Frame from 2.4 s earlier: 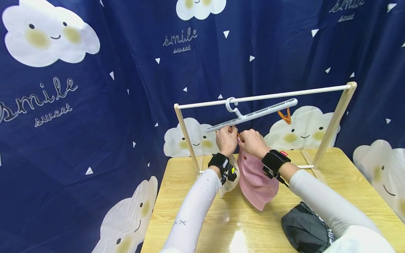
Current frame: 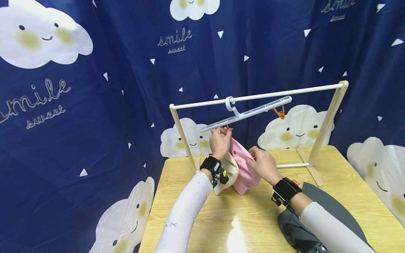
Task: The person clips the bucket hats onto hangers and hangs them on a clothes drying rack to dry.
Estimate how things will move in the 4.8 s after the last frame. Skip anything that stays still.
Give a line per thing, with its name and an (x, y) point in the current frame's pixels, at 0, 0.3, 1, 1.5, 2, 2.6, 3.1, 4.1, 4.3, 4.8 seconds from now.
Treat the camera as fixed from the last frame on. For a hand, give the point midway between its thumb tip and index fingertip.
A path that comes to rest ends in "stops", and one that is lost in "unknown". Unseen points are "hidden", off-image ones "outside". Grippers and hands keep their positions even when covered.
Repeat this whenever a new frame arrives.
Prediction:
pink bucket hat: (246, 169) (246, 168) (236, 140) stops
dark grey bucket hat with lettered band: (316, 223) (316, 223) (316, 223) (316, 223) (316, 223) (316, 223) (322, 202) (328, 198) (327, 196) (326, 194)
left hand: (230, 132) (232, 133) (245, 131) (264, 124) (275, 114) (276, 108) (277, 107) (277, 104) stops
right hand: (250, 156) (256, 159) (282, 171) (321, 189) (339, 201) (342, 205) (337, 204) stops

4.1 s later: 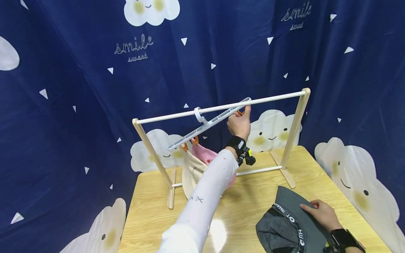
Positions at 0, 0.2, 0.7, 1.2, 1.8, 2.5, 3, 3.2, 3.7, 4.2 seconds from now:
dark grey bucket hat with lettered band: (296, 225) (295, 224) (295, 223) (295, 224) (295, 224) (296, 228) (295, 225) (294, 224) (294, 220) (289, 213)
left hand: (247, 112) (246, 111) (245, 111) (245, 112) (246, 117) (249, 123) (249, 126) (249, 127) (250, 128) (250, 130)
right hand: (308, 204) (307, 203) (306, 204) (306, 204) (305, 205) (307, 206) (307, 199) (304, 194) (295, 182) (285, 171)

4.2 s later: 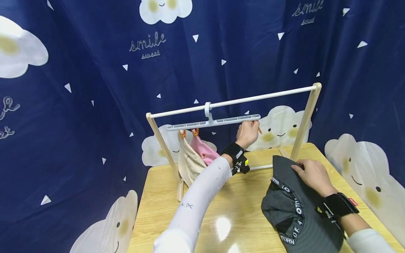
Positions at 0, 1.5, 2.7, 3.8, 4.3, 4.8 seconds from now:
dark grey bucket hat with lettered band: (299, 204) (285, 185) (288, 183) (291, 179) (298, 175) (285, 173)
right hand: (294, 166) (274, 145) (275, 150) (274, 148) (276, 149) (272, 149)

